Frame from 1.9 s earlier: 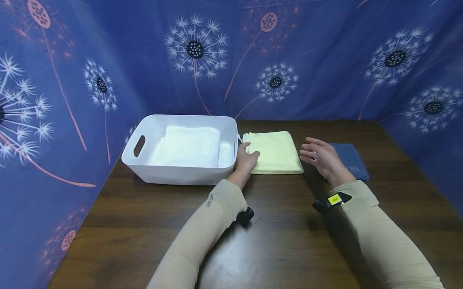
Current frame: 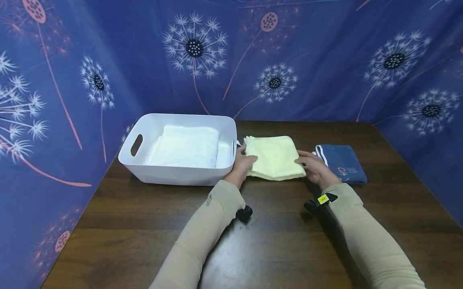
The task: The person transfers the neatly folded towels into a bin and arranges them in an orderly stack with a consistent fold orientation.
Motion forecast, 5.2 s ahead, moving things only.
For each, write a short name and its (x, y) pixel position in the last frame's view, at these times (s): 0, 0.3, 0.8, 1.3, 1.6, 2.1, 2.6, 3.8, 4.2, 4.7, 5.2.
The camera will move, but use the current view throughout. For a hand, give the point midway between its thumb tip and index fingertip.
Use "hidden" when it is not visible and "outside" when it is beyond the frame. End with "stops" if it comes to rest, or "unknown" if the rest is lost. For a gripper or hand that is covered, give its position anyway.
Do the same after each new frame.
pale yellow folded towel: (274, 157) (275, 157) (279, 155) (283, 151) (286, 149) (291, 145) (292, 140) (284, 131) (279, 129) (268, 124) (260, 124)
left hand: (255, 151) (256, 151) (259, 148) (263, 143) (266, 141) (270, 135) (270, 130) (258, 119) (253, 116) (243, 113) (234, 112)
right hand: (302, 156) (303, 156) (308, 151) (314, 147) (317, 144) (322, 140) (326, 135) (320, 125) (316, 123) (306, 118) (297, 117)

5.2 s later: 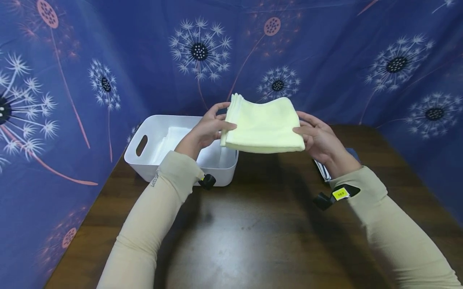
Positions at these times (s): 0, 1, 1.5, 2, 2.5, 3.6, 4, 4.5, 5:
pale yellow folded towel: (263, 125) (237, 123) (222, 122) (202, 122) (188, 123) (178, 131) (177, 130) (175, 135) (175, 141)
left hand: (238, 113) (214, 112) (201, 112) (185, 112) (173, 113) (165, 123) (164, 125) (164, 130) (163, 137)
right hand: (300, 119) (276, 116) (261, 117) (245, 117) (232, 118) (220, 129) (218, 130) (215, 135) (218, 139)

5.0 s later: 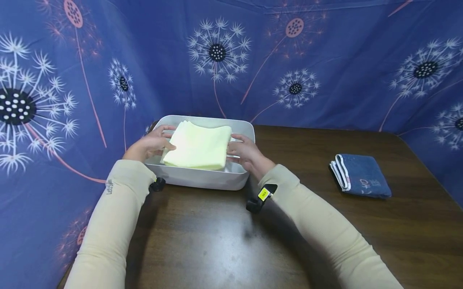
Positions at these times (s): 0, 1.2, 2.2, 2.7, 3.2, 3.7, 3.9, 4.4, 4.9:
left hand: (178, 138) (183, 122) (206, 119) (223, 115) (247, 117) (265, 118) (270, 120) (284, 123) (296, 128)
right hand: (233, 142) (261, 132) (289, 132) (300, 135) (317, 136) (338, 138) (346, 139) (358, 140) (372, 142)

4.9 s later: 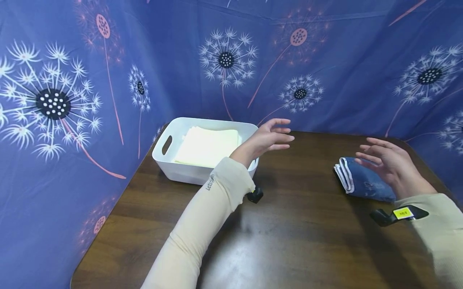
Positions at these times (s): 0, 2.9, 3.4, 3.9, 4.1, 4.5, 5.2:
left hand: (298, 129) (340, 168) (341, 169) (341, 171) (341, 171) (342, 176) (340, 171)
right hand: (373, 143) (403, 170) (400, 171) (391, 175) (386, 177) (383, 177) (382, 175)

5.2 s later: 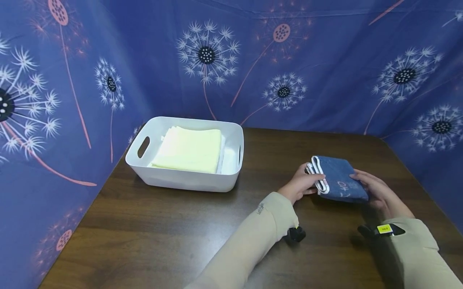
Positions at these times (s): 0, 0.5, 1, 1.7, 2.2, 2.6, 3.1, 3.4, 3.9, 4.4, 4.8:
blue folded towel with white edges: (338, 178) (339, 172) (338, 164) (334, 152) (329, 145) (325, 141) (321, 138) (317, 135) (310, 132) (303, 129) (298, 129)
left hand: (323, 170) (324, 161) (320, 153) (316, 138) (311, 132) (307, 128) (303, 124) (299, 122) (292, 119) (286, 116) (280, 115)
right hand: (363, 173) (361, 164) (363, 157) (360, 145) (357, 139) (354, 136) (349, 132) (345, 130) (338, 126) (331, 124) (326, 123)

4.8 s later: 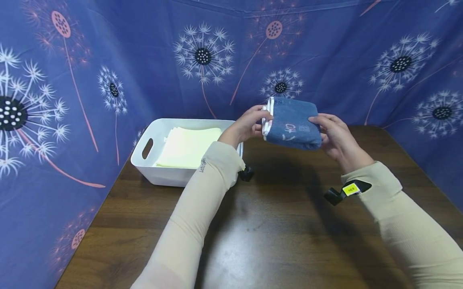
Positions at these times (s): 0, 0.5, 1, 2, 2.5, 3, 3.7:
blue folded towel with white edges: (292, 123) (283, 121) (271, 120) (245, 116) (230, 116) (215, 115) (197, 116)
left hand: (275, 110) (267, 109) (255, 107) (231, 106) (216, 107) (202, 106) (182, 106)
right hand: (320, 115) (311, 114) (297, 112) (271, 109) (255, 110) (240, 109) (222, 109)

